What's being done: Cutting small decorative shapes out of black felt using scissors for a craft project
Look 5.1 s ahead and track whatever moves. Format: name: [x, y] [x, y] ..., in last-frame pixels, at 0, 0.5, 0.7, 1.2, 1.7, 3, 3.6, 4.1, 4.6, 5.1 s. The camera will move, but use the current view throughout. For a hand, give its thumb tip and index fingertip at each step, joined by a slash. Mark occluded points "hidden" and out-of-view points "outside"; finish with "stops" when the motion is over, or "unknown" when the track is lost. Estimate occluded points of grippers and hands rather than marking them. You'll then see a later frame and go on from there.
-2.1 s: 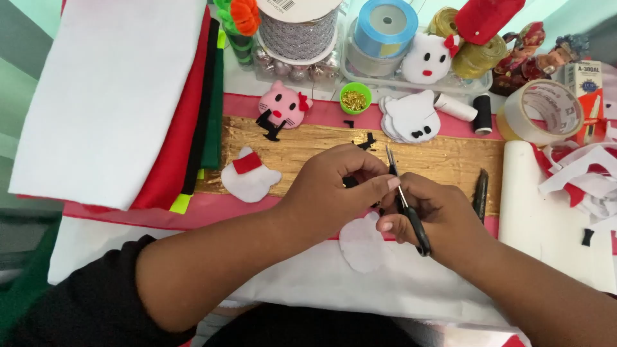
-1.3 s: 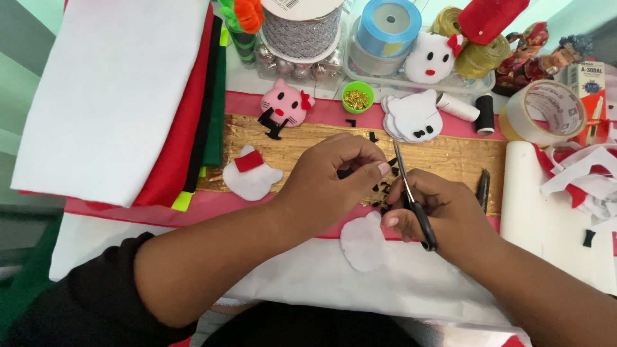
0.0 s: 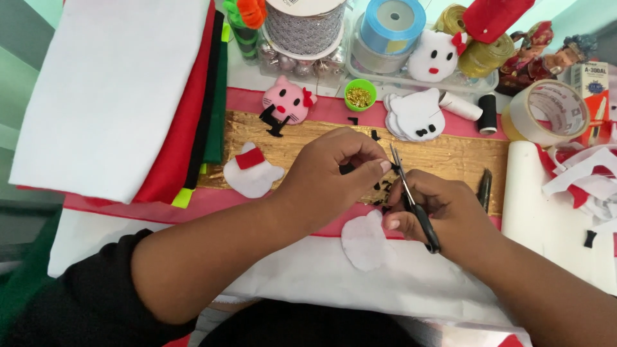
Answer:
black-handled scissors: [412, 201] [412, 203] [411, 203] [414, 201] [417, 206] [412, 197] [455, 166] [442, 163] [426, 176] [428, 182]
tiny black felt shape: [393, 167] [392, 168] [391, 168] [390, 166] [391, 170] [403, 164] hidden hidden [385, 183] [391, 195]
larger black felt scrap: [346, 169] [347, 168] [347, 168] [345, 163] [347, 164] [346, 173] [364, 173] [359, 163] [356, 154] [352, 147]
left hand: [382, 166]/[380, 170] [379, 165]/[376, 173] [378, 168]/[371, 178] [376, 165]/[373, 172] [380, 169]/[380, 177] [389, 166]/[392, 172] [369, 148]/[377, 147] [365, 186]/[367, 182] [374, 178]/[373, 188] [384, 196]/[387, 201]
right hand: [384, 220]/[395, 209] [384, 223]/[392, 208] [384, 223]/[391, 211] [388, 222]/[393, 209] [394, 228]/[397, 218] [384, 215]/[390, 205] [413, 175]/[425, 168] [407, 178]/[419, 163] [396, 190]/[404, 171] [398, 195]/[403, 180]

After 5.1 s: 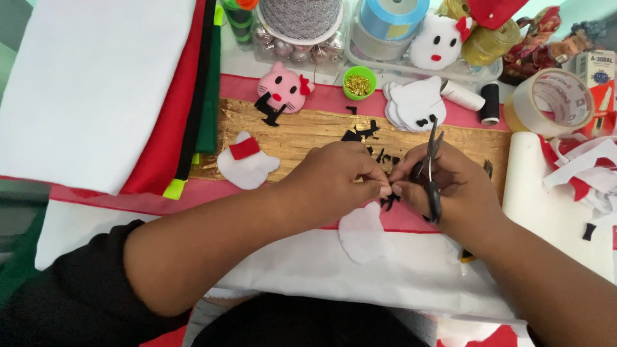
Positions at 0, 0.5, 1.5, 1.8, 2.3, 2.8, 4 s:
black-handled scissors: [429, 173] [442, 171] [444, 174] [430, 177] [458, 167] [458, 168] [429, 175]
tiny black felt shape: [390, 187] [398, 181] [400, 180] [400, 180] [405, 169] [403, 178] [391, 180]
larger black felt scrap: [351, 137] hidden hidden hidden [352, 168] hidden hidden
left hand: [383, 188]/[386, 193] [388, 187]/[392, 185] [389, 181]/[397, 184] [388, 181]/[396, 182] [395, 171]/[399, 169] [388, 176]/[396, 177] [381, 174]/[383, 181]
right hand: [398, 187]/[403, 172] [404, 182]/[416, 169] [405, 188]/[417, 166] [409, 188]/[411, 173] [416, 177]/[431, 157] [414, 181]/[430, 161] [398, 187]/[405, 164]

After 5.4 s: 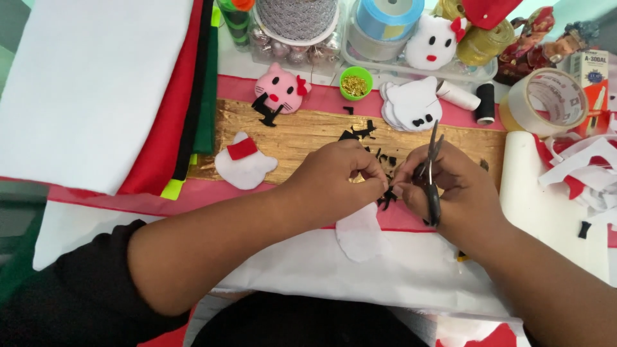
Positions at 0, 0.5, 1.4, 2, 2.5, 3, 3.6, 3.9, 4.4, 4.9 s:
black-handled scissors: [430, 178] [445, 173] [412, 195] [410, 196] [411, 198] [414, 198] [411, 192] stops
tiny black felt shape: [390, 186] [397, 178] [389, 162] stops
larger black felt scrap: [347, 136] [345, 144] [341, 160] [340, 159] stops
left hand: [377, 184]/[380, 192] [387, 180]/[388, 180] [381, 166]/[380, 167] [376, 169]/[375, 171] [374, 170]/[372, 174] [374, 166]/[374, 173] [375, 165]/[368, 171] stops
right hand: [404, 190]/[405, 172] [399, 185]/[414, 168] [386, 219]/[392, 203] [383, 222]/[390, 205] [384, 225]/[389, 205] [390, 224]/[394, 205] [387, 217]/[393, 200] stops

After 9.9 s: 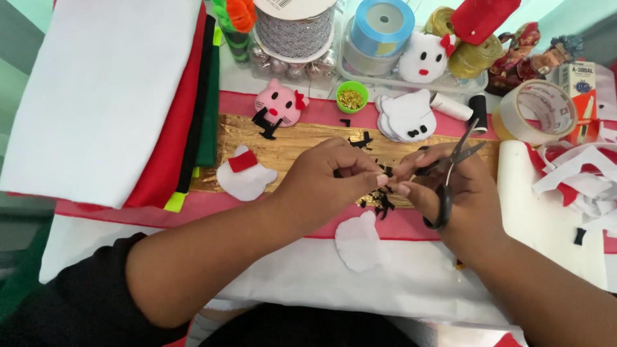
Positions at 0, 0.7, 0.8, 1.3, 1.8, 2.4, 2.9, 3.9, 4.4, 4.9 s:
black-handled scissors: [446, 176] [459, 166] [467, 166] [449, 181] [430, 188] [427, 186] [415, 201] [429, 192] [443, 181] [404, 203]
tiny black felt shape: [389, 173] [389, 177] [389, 178] [386, 183] [388, 196] [392, 187] [388, 185] [390, 197] [394, 196] [392, 172]
larger black felt scrap: [337, 173] [341, 176] [341, 177] [346, 179] [346, 146] [343, 147] [343, 146] [346, 149] [346, 147] [347, 178]
left hand: [382, 180]/[376, 185] [384, 182]/[378, 186] [385, 181]/[382, 183] [375, 182]/[384, 180] [376, 195]/[380, 201] [379, 191]/[391, 188] [383, 189]/[384, 192] [385, 203]/[391, 201] [379, 198]/[389, 201] [380, 180]/[383, 183]
right hand: [402, 189]/[420, 168] [415, 178]/[433, 163] [420, 176]/[436, 167] [414, 188]/[427, 173] [397, 201]/[403, 184] [398, 193]/[407, 178] [390, 199]/[395, 192] [396, 198]/[406, 187] [401, 191]/[415, 177] [379, 223]/[386, 212]

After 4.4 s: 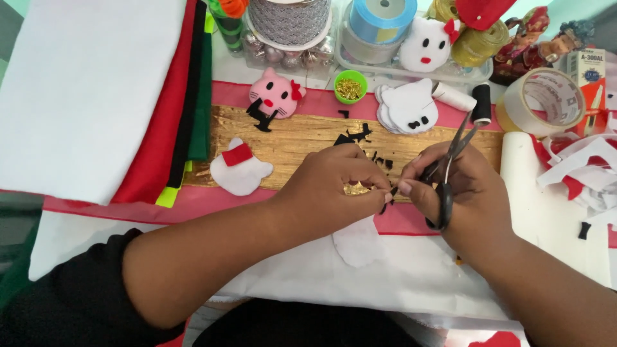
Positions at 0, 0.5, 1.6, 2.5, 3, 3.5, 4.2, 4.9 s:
black-handled scissors: [444, 175] [404, 199] stops
tiny black felt shape: [393, 191] [391, 167] [386, 167] [384, 165] [383, 165] [384, 167] [380, 168] [380, 163]
larger black felt scrap: [343, 141] [344, 173] [343, 172] [342, 169] [341, 170] [341, 171] [342, 169] [340, 163]
left hand: [377, 194]/[388, 196] [378, 175]/[381, 178] [369, 175]/[377, 180] [368, 169]/[375, 167] [374, 169]/[377, 172] [374, 170]/[376, 175] [369, 170]/[371, 177] [373, 164]/[374, 168]
right hand: [401, 186]/[415, 171] [377, 220]/[385, 208] [375, 225]/[385, 207] stops

